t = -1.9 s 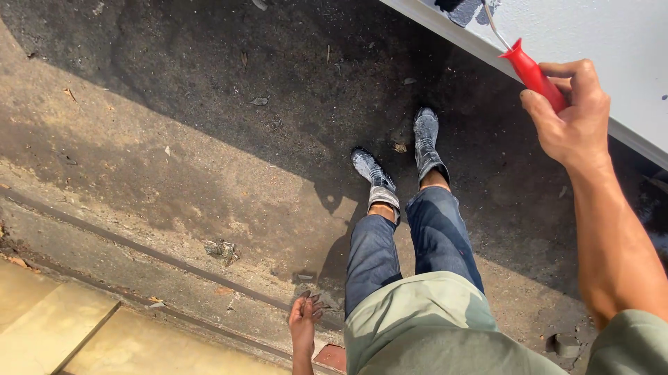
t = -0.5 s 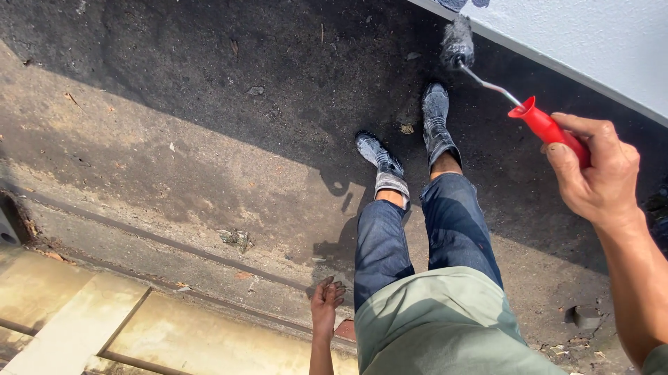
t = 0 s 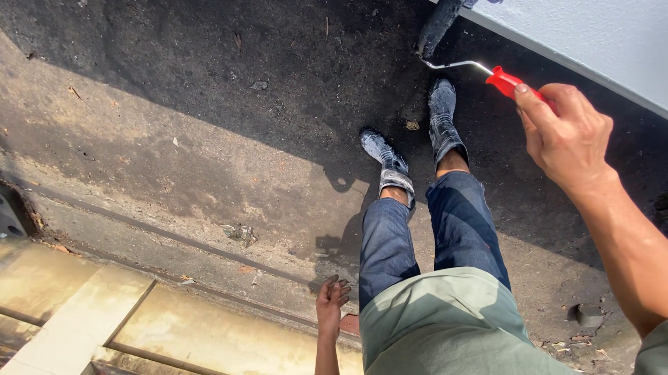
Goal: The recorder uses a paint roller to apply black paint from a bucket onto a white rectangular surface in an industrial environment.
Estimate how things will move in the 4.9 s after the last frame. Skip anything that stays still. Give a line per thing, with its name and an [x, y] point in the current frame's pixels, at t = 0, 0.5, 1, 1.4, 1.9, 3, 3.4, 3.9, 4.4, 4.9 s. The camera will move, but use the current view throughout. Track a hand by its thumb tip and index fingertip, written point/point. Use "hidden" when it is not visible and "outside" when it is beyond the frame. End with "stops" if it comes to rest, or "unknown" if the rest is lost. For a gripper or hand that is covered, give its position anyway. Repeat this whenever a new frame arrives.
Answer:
small paint roller with red handle: [499, 78] [451, 63] [390, 36] [412, 45] [469, 67] [572, 11] [591, 13] outside outside outside
left hand: [337, 284]/[338, 277] [338, 284]/[340, 276] [328, 282]/[330, 274] [328, 280]/[330, 273] [331, 273]/[332, 266] [375, 249]/[372, 242] [366, 232]/[366, 226] [316, 193]/[318, 190] [312, 187]/[315, 183] [313, 171]/[316, 169]
right hand: [515, 106]/[517, 95] [470, 93]/[469, 77] [415, 67]/[412, 47] [436, 81]/[435, 61] [502, 101]/[502, 81] [590, 49]/[561, 54] [613, 42]/[581, 48] outside outside outside

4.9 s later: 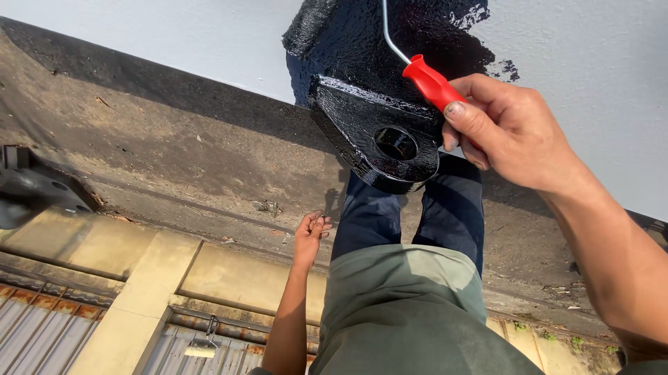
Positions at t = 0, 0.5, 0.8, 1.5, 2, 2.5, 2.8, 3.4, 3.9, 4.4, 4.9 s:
small paint roller with red handle: [417, 71] [544, 200] [630, 294] outside outside outside outside outside outside [554, 346] [542, 373]
left hand: [320, 219]/[323, 213] [317, 221]/[319, 214] [328, 217]/[329, 207] [522, 257]/[518, 249] [667, 301]/[661, 293] [482, 304]/[481, 300] [462, 309]/[462, 307] [480, 285]/[478, 276] [569, 295]/[565, 284] [542, 298]/[535, 291] outside
right hand: [453, 107]/[436, 104] [566, 238]/[542, 223] [638, 337]/[607, 306] outside outside outside outside outside outside [553, 344]/[548, 343] [542, 372]/[536, 369]

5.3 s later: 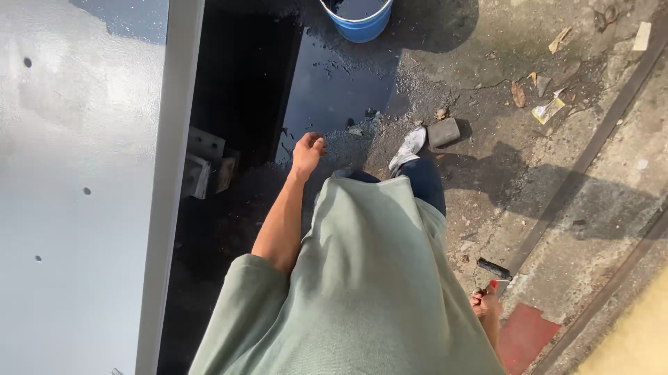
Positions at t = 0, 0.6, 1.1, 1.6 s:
small paint roller with red handle: [494, 282] outside outside outside
left hand: [321, 142]/[322, 139] [400, 47]/[400, 50] outside outside
right hand: [496, 281]/[491, 287] outside outside outside

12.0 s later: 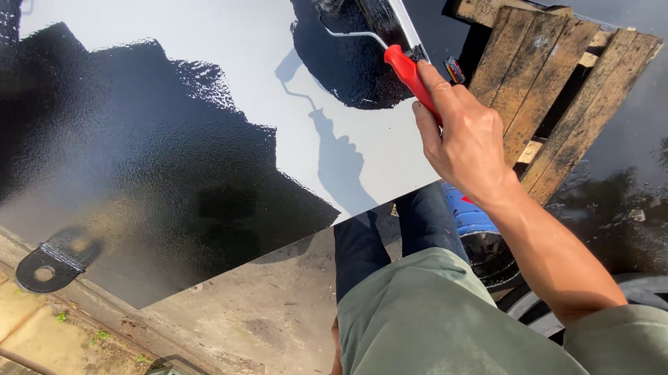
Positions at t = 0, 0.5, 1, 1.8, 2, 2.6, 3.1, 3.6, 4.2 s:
small paint roller with red handle: [397, 57] hidden hidden [457, 21] [451, 3] [478, 71] [472, 79] [443, 56] [443, 44]
left hand: [347, 357]/[349, 347] [367, 308]/[368, 301] [358, 312]/[359, 303] [335, 321]/[340, 313] [339, 327]/[341, 320] [336, 323]/[342, 314] [331, 325]/[336, 318] [336, 326]/[337, 320] [330, 326]/[332, 324]

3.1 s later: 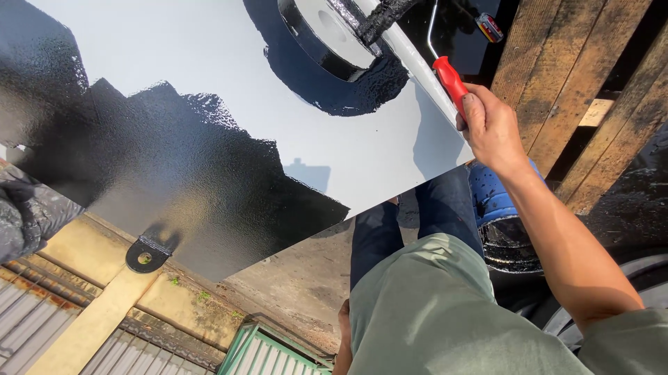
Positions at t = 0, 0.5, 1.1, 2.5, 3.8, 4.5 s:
small paint roller with red handle: [444, 67] [389, 58] [379, 50] [451, 124] [422, 106] [454, 85]
left hand: [356, 303]/[361, 296] [360, 304]/[362, 298] [354, 304]/[358, 301] [346, 300]/[351, 294] [352, 301]/[358, 296] [360, 317]/[365, 314]
right hand: [472, 101]/[461, 93] [415, 91]/[415, 62] [416, 93]/[412, 59] [469, 174]/[462, 145] [447, 141]/[428, 131] [479, 123]/[457, 111]

